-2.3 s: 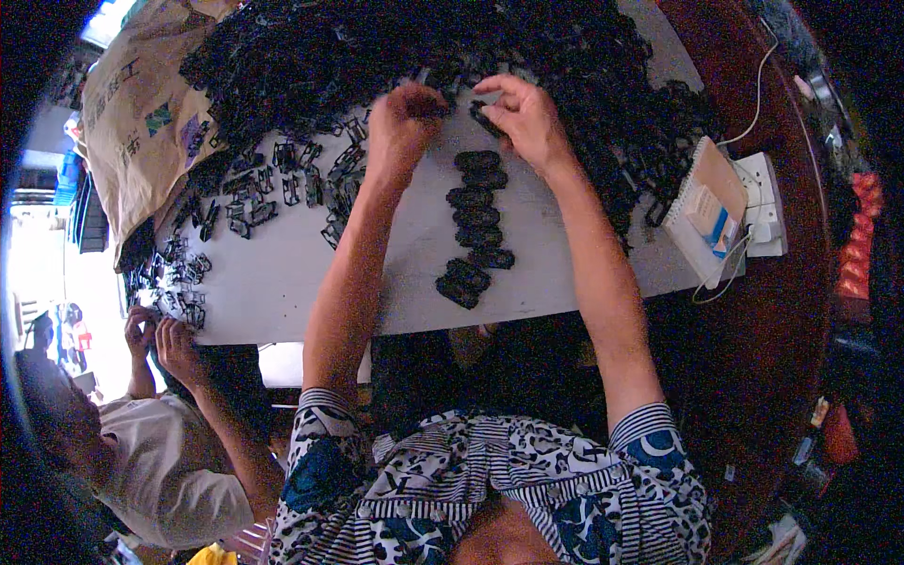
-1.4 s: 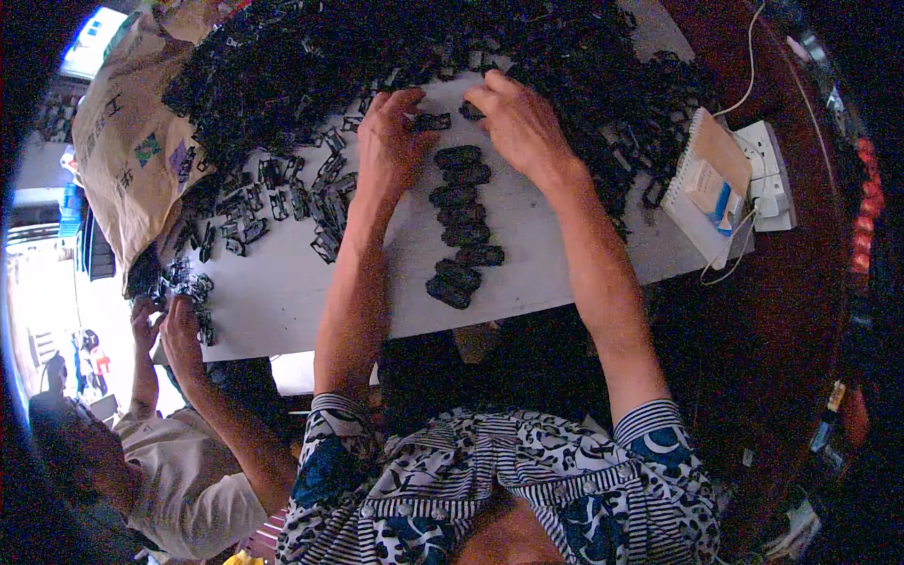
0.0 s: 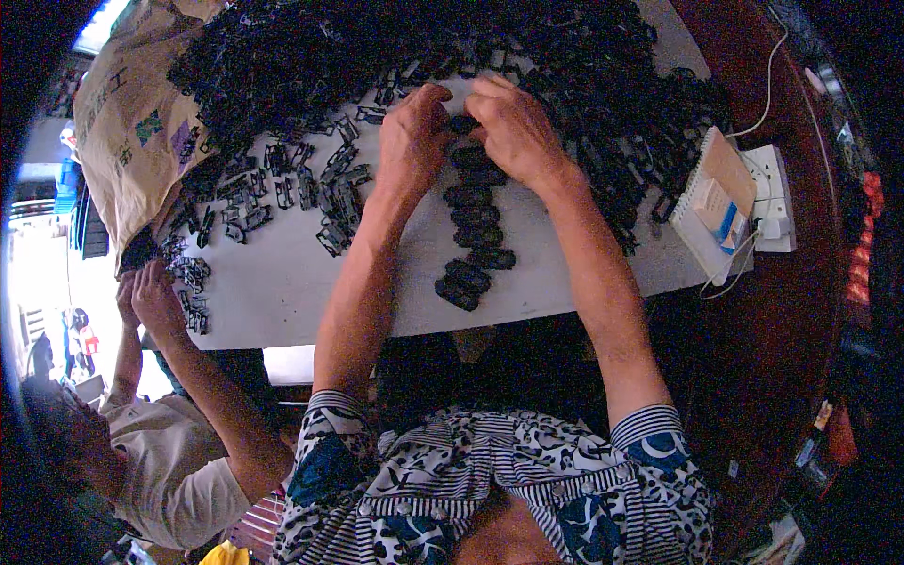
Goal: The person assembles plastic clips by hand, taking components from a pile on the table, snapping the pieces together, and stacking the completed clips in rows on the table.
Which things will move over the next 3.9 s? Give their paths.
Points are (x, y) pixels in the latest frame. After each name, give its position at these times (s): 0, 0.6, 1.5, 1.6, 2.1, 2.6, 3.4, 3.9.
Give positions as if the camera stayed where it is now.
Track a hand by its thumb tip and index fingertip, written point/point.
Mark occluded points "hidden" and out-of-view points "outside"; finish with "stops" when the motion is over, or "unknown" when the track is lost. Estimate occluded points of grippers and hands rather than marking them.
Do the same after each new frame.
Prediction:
row of assembled black clips: (475, 229) (475, 229) (456, 202) (453, 204) (451, 216) (431, 235) (351, 261) (315, 246)
black plastic clip body: (462, 126) (481, 128) hidden hidden hidden hidden hidden hidden
left hand: (446, 128)/(446, 98) (432, 255)/(435, 226) (483, 269)/(471, 224) (482, 266)/(468, 221) (481, 267)/(464, 222) (464, 269)/(447, 229) (353, 271)/(344, 251) (312, 244)/(305, 229)
right hand: (479, 124)/(481, 113) (489, 127)/(491, 114) (453, 173)/(453, 128) (456, 173)/(458, 126) (490, 196)/(451, 162) (465, 242)/(442, 189) (369, 258)/(353, 214) (330, 249)/(319, 200)

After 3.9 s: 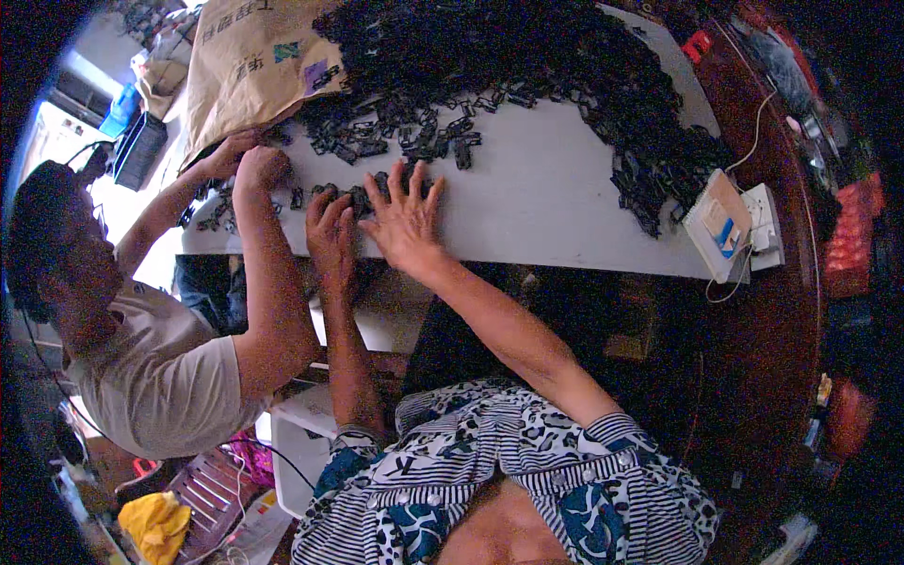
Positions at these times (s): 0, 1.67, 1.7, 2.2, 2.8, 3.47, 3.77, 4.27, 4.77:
black plastic clip body: hidden (541, 138) (541, 138) (545, 140) (534, 177) (510, 205) (503, 206) (505, 225) (503, 219)
black open clip frame: hidden (474, 175) (474, 174) (512, 182) (505, 209) (491, 208) (494, 210) hidden hidden
left hand: (349, 210)/(345, 199) (473, 193)/(476, 167) (474, 194)/(475, 167) (505, 185)/(509, 162) (495, 223)/(503, 207) (487, 218)/(489, 196) (488, 221)/(491, 199) (474, 233)/(479, 214) (588, 141)/(622, 144)
right hand: (363, 220)/(369, 173) (545, 171)/(543, 165) (540, 172)/(539, 167) (558, 155)/(552, 138) (544, 183)/(545, 169) (521, 219)/(520, 196) (518, 219)/(522, 204) (578, 195)/(586, 180) (581, 188)/(588, 173)

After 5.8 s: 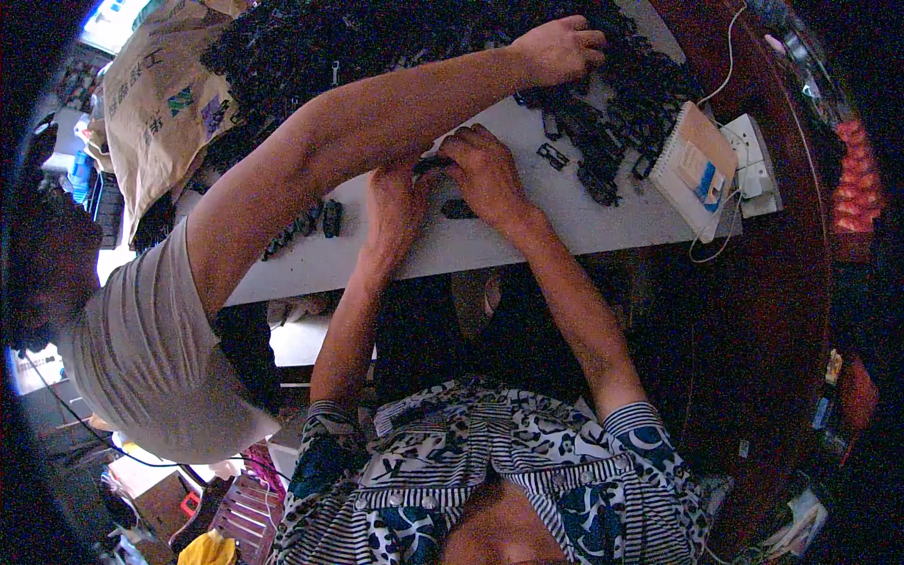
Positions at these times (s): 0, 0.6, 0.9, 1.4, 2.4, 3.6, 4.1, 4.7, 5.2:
black plastic clip body: hidden hidden hidden hidden (494, 149) (450, 166) (449, 168) (461, 179) (461, 179)
black open clip frame: (428, 164) (442, 151) (442, 142) (436, 145) (435, 159) (444, 174) (449, 177) hidden hidden
black plastic clip piece: (445, 161) (460, 146) (461, 137) (444, 139) hidden hidden hidden hidden hidden
black plastic clip body: hidden hidden hidden hidden hidden hidden hidden (515, 135) (487, 127)
left hand: (580, 64)/(585, 65) (440, 159)/(442, 144) (445, 153)/(441, 134) (419, 124)/(427, 123) (427, 162)/(431, 144) (453, 189)/(448, 164) (449, 192)/(449, 168) (428, 152)/(437, 141) (445, 146)/(451, 135)
right hand: (451, 162)/(444, 153) (450, 149)/(461, 143) (445, 138)/(455, 131) (440, 123)/(445, 131) (512, 149)/(485, 136) (483, 180)/(479, 167) (479, 176)/(480, 175) (534, 140)/(535, 130) (493, 140)/(486, 105)

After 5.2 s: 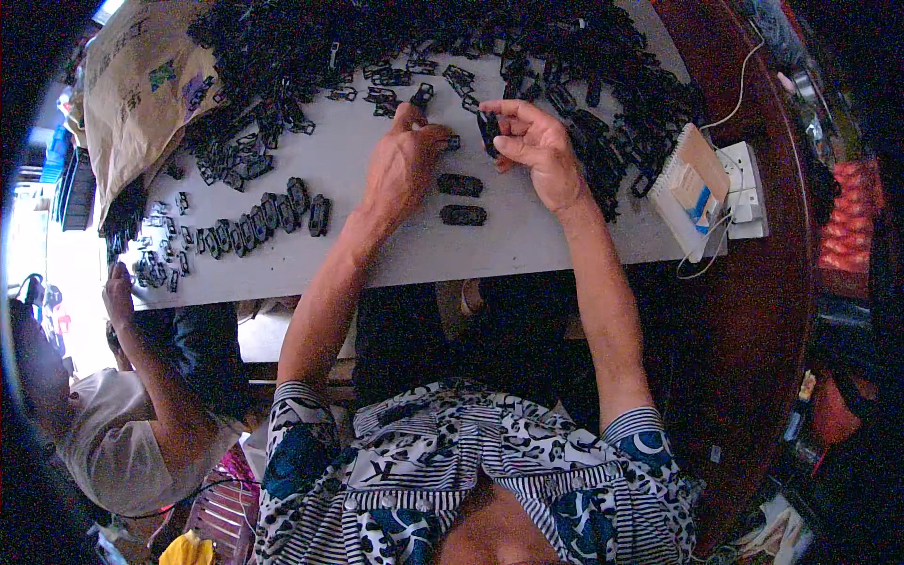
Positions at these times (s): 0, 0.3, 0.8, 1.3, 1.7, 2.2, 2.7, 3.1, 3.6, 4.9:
black plastic clip body: (489, 133) (490, 140) (503, 145) (462, 151) (462, 152) (469, 184) stops
black plastic clip body: hidden hidden hidden (532, 120) (532, 120) (532, 120) (525, 118) (511, 128) (518, 140) (467, 144)
black open clip frame: hidden hidden (479, 108) (479, 108) (479, 108) (479, 108) (479, 108) (479, 108) (470, 121) (458, 142)
left hand: (438, 146)/(445, 134) (432, 151)/(430, 130) (438, 162)/(439, 137) (441, 166)/(445, 138) (446, 168)/(446, 139) (438, 169)/(446, 143) (460, 113)/(472, 93) (449, 133)/(460, 110) (472, 127)/(469, 118) (459, 159)/(460, 134)
right hand: (491, 145)/(486, 107) (489, 151)/(489, 124) (508, 156)/(502, 130) (468, 162)/(463, 135) (472, 164)/(469, 140) (508, 176)/(501, 158) (539, 130)/(537, 113) (523, 134)/(520, 119) (519, 139)/(538, 130) (481, 154)/(485, 138)

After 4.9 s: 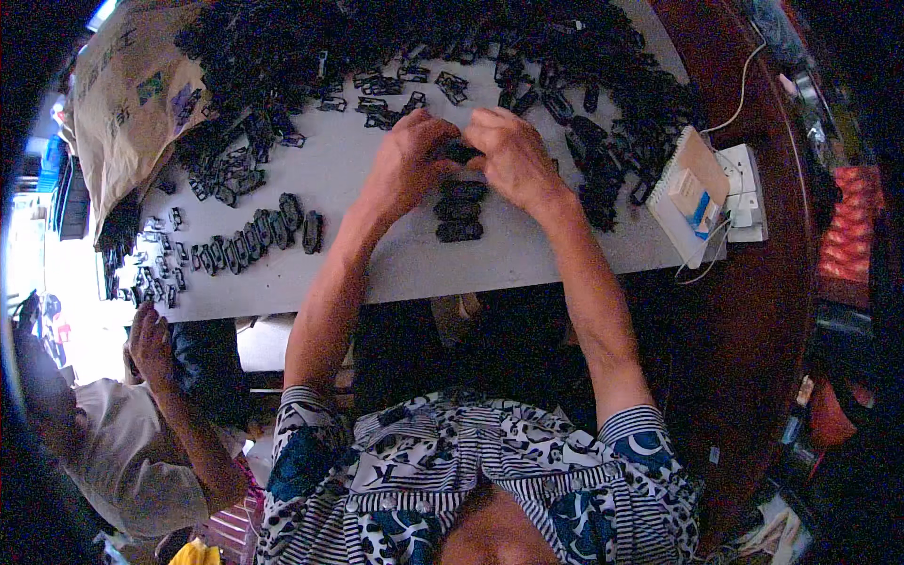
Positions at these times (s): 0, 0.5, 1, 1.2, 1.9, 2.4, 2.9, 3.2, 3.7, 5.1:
black plastic clip body: (459, 151) (456, 185) stops
black open clip frame: (414, 105) (427, 108) (442, 117) (448, 121) (470, 136) (465, 122) hidden hidden hidden (448, 144)
black plastic clip piece: hidden (548, 169) (518, 131) (503, 126) hidden hidden hidden hidden hidden hidden
black plastic clip body: hidden hidden hidden hidden (519, 106) (495, 123) (475, 134) (494, 139) (521, 147) (473, 142)
left hand: (451, 165)/(452, 140) (415, 110)/(406, 100) (451, 135)/(459, 118) (445, 135)/(448, 112) (461, 140)/(465, 124) (483, 138)/(476, 120) (461, 113)/(461, 113) (476, 144)/(488, 137) (463, 131)/(464, 118) (442, 154)/(445, 134)
right hand: (473, 160)/(477, 144) (557, 158)/(560, 139) (517, 140)/(520, 123) (500, 127)/(497, 114) (532, 110)/(524, 96) (498, 129)/(501, 113) (499, 127)/(469, 111) (497, 172)/(467, 165) (509, 161)/(508, 132) (480, 152)/(475, 128)

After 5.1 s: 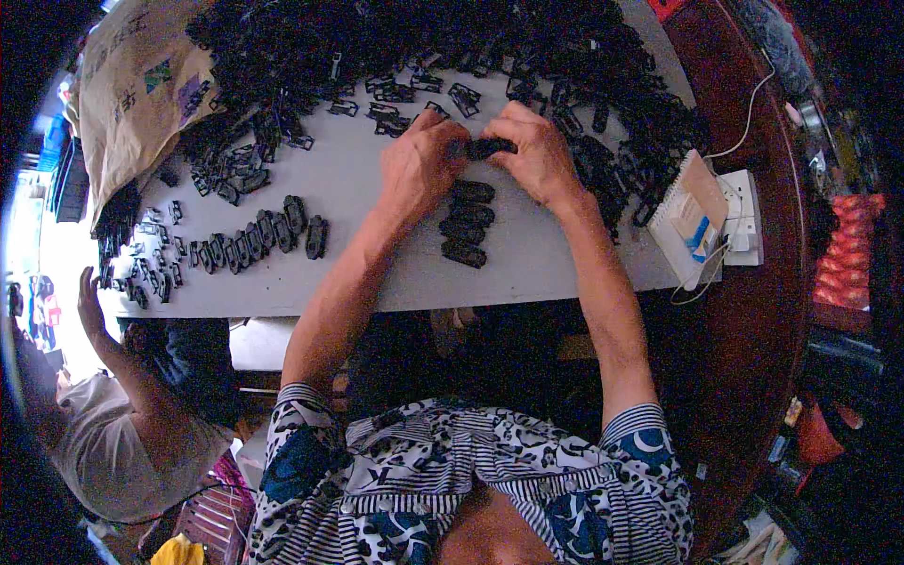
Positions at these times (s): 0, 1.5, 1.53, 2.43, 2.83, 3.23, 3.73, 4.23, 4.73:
black plastic clip body: (487, 147) (474, 182) stops
black plastic clip body: hidden (534, 120) (537, 120) (510, 130) (502, 143) (503, 131) (481, 140) (473, 165) (473, 165)
black open clip frame: hidden hidden hidden (465, 117) (455, 113) (464, 140) (454, 140) hidden hidden
left hand: (456, 158)/(460, 139) (406, 103)/(420, 83) (417, 103)/(431, 84) (452, 115)/(465, 101) (446, 124)/(451, 101) (447, 150)/(451, 119) (448, 151)/(452, 129) (435, 135)/(443, 118) (460, 118)/(461, 93)
right hand: (493, 158)/(489, 134) (524, 130)/(525, 111) (525, 126)/(528, 108) (521, 119)/(500, 110) (503, 145)/(499, 123) (504, 140)/(511, 118) (480, 150)/(480, 126) (494, 147)/(487, 126) (522, 90)/(512, 78)

